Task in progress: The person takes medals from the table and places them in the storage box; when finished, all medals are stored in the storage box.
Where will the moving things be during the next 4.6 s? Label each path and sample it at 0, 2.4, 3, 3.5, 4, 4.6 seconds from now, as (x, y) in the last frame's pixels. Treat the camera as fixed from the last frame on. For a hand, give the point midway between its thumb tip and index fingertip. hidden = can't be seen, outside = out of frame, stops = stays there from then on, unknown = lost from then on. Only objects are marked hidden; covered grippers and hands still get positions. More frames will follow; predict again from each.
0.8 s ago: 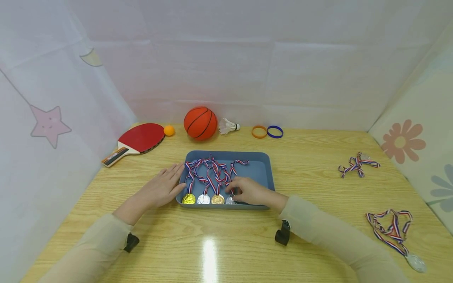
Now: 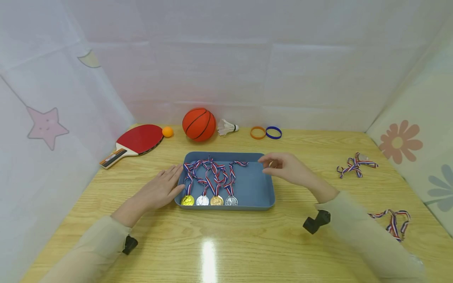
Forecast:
silver medal with striped ribbon: (394, 222) (400, 234) (366, 207) (379, 186) (358, 177) (347, 170)
right hand: (255, 168) (388, 216) (379, 203) (374, 186) (355, 174) (341, 160)

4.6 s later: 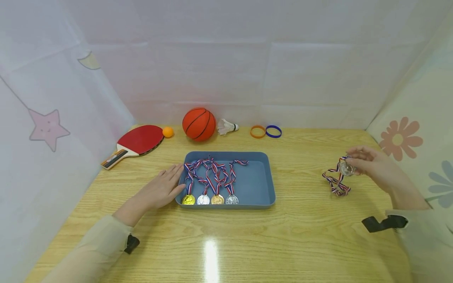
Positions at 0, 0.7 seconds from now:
silver medal with striped ribbon: (346, 167) (344, 130)
right hand: (341, 158) (336, 122)

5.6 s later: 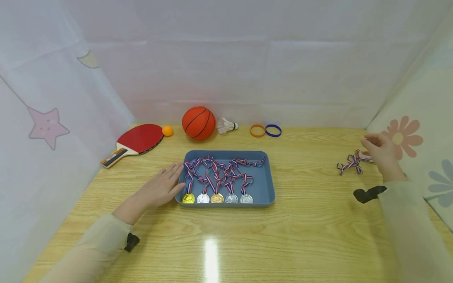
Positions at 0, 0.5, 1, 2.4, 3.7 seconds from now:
silver medal with striped ribbon: (357, 159) (358, 159) (357, 166) (346, 125) (283, 112)
right hand: (355, 138) (358, 152) (351, 162) (347, 124) (286, 111)

